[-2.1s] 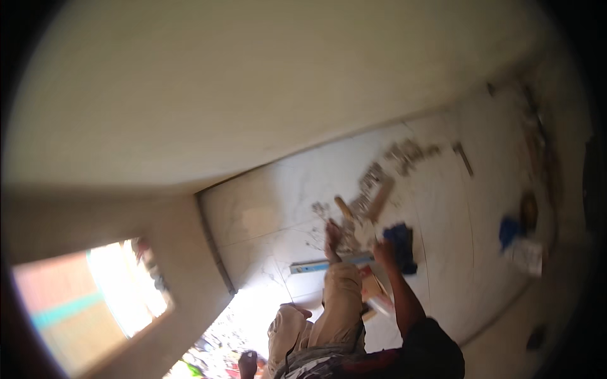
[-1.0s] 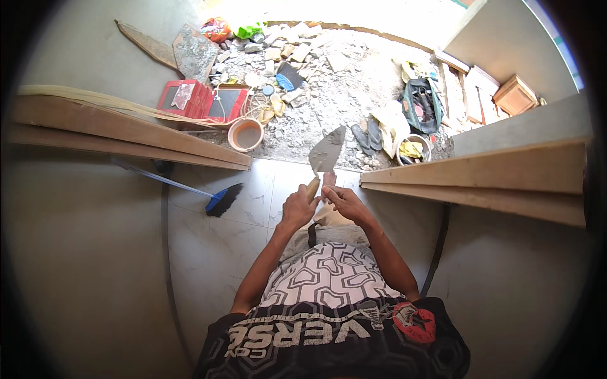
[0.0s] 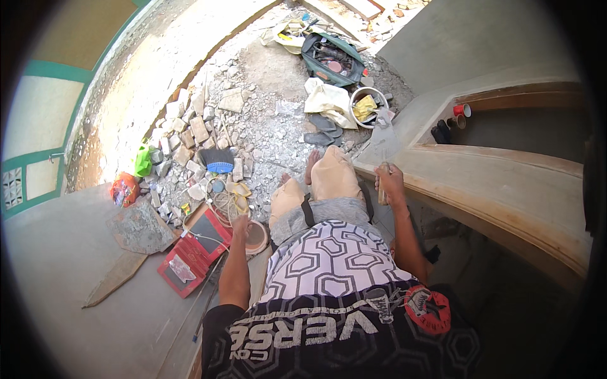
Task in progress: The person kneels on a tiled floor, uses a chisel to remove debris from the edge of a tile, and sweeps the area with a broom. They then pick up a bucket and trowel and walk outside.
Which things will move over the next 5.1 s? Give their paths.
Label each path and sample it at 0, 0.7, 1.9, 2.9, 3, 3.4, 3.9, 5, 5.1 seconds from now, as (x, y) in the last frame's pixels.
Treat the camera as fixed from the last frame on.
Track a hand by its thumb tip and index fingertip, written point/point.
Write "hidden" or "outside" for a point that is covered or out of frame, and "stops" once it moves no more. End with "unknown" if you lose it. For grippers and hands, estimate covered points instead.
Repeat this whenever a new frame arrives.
masonry trowel with wooden handle: (383, 153) (393, 119) hidden (256, 218) (261, 225) (257, 234) (256, 234) (325, 266) (330, 267)
orange bucket with cement-stained rim: (254, 238) (254, 238) (254, 238) (254, 238) (254, 238) (252, 239) (251, 238) (325, 233) (327, 233)
left hand: (245, 215)/(247, 215) (251, 134)/(252, 136) (280, 53)/(277, 55) (332, 75)/(329, 72) (330, 77)/(327, 73) (316, 75)/(314, 67) (309, 79)/(305, 71) (292, 93)/(289, 92) (291, 90)/(289, 90)
right hand: (376, 169)/(378, 169) (390, 139)/(394, 138) (239, 159)/(237, 162) (245, 205)/(245, 206) (249, 214)/(251, 215) (247, 237)/(247, 241) (243, 232)/(242, 233) (315, 252)/(312, 254) (320, 253)/(316, 255)

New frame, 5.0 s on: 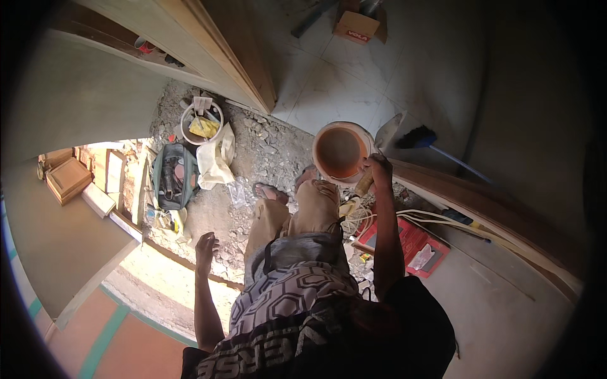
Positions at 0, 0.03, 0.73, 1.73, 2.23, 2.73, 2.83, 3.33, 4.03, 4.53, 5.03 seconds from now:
masonry trowel with wooden handle: (381, 145) (382, 142) (253, 163) (139, 264) (151, 331) (148, 344) (144, 345) (144, 351) (124, 347) (121, 336) (123, 337)
orange bucket with cement-stained rim: (342, 153) (341, 152) (228, 187) (192, 289) (179, 321) (152, 332) (152, 335) (146, 342) (128, 339) (127, 332) (128, 331)
left hand: (213, 238)/(215, 236) (211, 238)/(212, 235) (248, 214)/(235, 194) (166, 277)/(173, 277) (154, 321)/(158, 313) (142, 338)/(144, 332) (142, 338)/(144, 333) (143, 347)/(144, 343) (125, 344)/(127, 342) (123, 334)/(125, 332) (124, 335)/(126, 335)
right hand: (367, 161)/(370, 165) (366, 159)/(370, 163) (250, 181)/(256, 175) (150, 262)/(151, 257) (137, 323)/(149, 319) (133, 319)/(138, 315) (150, 316)/(153, 313) (183, 303)/(183, 303) (155, 299)/(156, 300) (146, 298)/(146, 299) (153, 312)/(153, 312)

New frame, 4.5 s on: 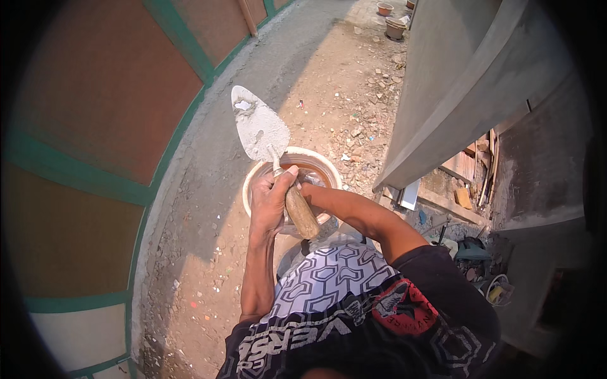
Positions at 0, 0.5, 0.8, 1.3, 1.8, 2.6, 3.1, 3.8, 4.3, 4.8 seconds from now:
masonry trowel with wooden handle: (270, 147) (218, 116) (231, 82) outside outside outside outside outside outside outside
orange bucket with cement-stained rim: (294, 189) (245, 145) (251, 100) (303, 12) outside outside outside outside outside outside
left hand: (291, 170)/(295, 180) (230, 127)/(232, 136) (240, 89)/(244, 92) (305, 5)/(306, 10) outside outside outside outside outside outside
right hand: (306, 202)/(299, 196) (257, 193)/(252, 189) (261, 157)/(257, 155) (302, 81)/(299, 80) (297, 47)/(296, 47) (304, 15)/(302, 16) (315, 1)/(314, 3) outside outside outside

